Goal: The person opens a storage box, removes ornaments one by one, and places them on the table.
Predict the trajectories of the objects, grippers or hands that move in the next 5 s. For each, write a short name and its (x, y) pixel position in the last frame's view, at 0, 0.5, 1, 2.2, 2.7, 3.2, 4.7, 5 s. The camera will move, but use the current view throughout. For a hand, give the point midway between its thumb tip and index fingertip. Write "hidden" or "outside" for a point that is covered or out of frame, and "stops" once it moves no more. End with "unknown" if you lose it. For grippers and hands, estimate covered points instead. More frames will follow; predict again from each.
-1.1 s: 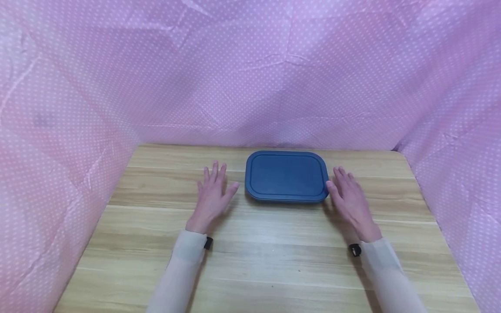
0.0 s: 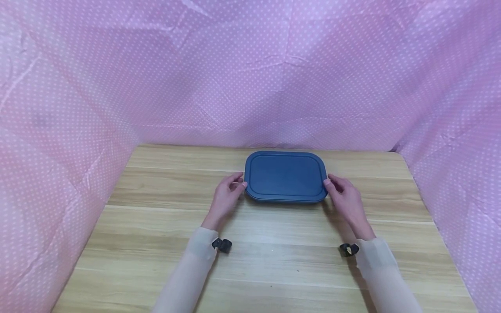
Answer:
blue plastic box lid: (286, 176) (286, 175) (286, 177) (285, 174) (278, 175) (264, 178) (221, 181) (214, 184)
left hand: (242, 179) (243, 181) (244, 181) (240, 180) (231, 181) (215, 183) (169, 189) (162, 191)
right hand: (329, 178) (326, 181) (327, 181) (328, 180) (322, 183) (309, 187) (265, 188) (257, 191)

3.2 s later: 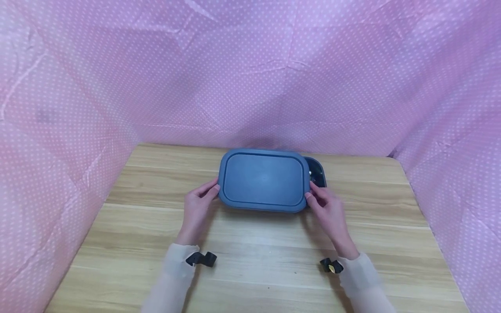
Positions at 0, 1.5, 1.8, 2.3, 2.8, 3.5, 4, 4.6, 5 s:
blue plastic box lid: (264, 179) (221, 182) (214, 184) (203, 187) (192, 190) (186, 194) (186, 195) (188, 198) (187, 199)
left hand: (215, 184) (169, 188) (162, 191) (150, 192) (139, 195) (139, 196) (142, 197) (144, 203) (144, 204)
right hand: (308, 189) (265, 189) (258, 192) (245, 194) (233, 199) (222, 203) (220, 212) stops

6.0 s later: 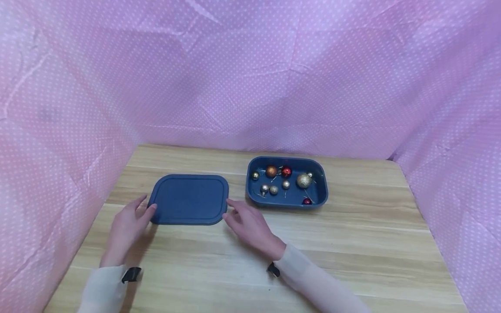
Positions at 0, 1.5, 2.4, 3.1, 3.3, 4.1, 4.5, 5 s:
small glittery gold ball ornament: (273, 190) (273, 190) (273, 190) (274, 190) (274, 190) (279, 187) (283, 189) (285, 196)
left hand: (146, 200) (254, 186) unknown
right hand: (223, 209) (274, 187) (270, 190) (271, 192) (272, 191) (277, 188) (281, 191) (284, 198)

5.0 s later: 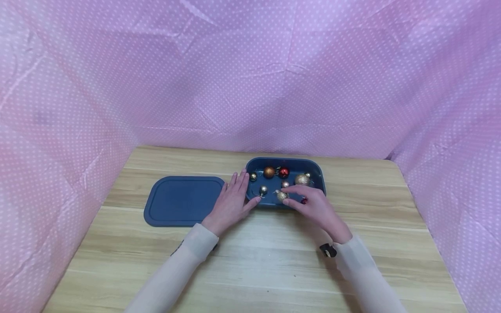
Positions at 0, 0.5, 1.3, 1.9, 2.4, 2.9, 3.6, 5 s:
small glittery gold ball ornament: (282, 197) (285, 206) (286, 220) (285, 227) (283, 229) (280, 230) stops
right hand: (281, 198) (283, 207) (287, 222) (285, 230) (283, 231) (279, 232) (279, 233) (270, 188)

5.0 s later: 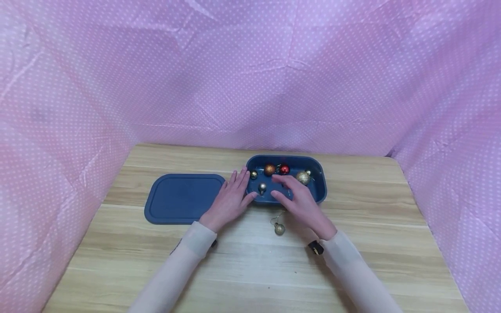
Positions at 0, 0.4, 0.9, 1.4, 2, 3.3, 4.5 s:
small smooth champagne ball ornament: (262, 187) (262, 187) (262, 187) (262, 188) (263, 187) (278, 182) (287, 189)
right hand: (270, 186) (261, 182) (259, 182) (258, 184) (258, 184) (275, 181) (286, 190)

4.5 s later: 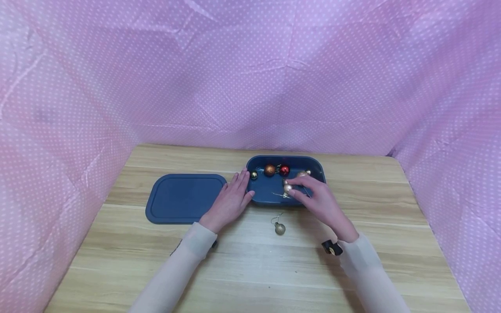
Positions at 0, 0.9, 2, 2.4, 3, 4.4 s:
small smooth champagne ball ornament: (287, 189) (297, 200) (297, 219) (295, 224) (293, 227) (293, 228)
right hand: (286, 189) (296, 201) (297, 220) (295, 225) (292, 228) (298, 216)

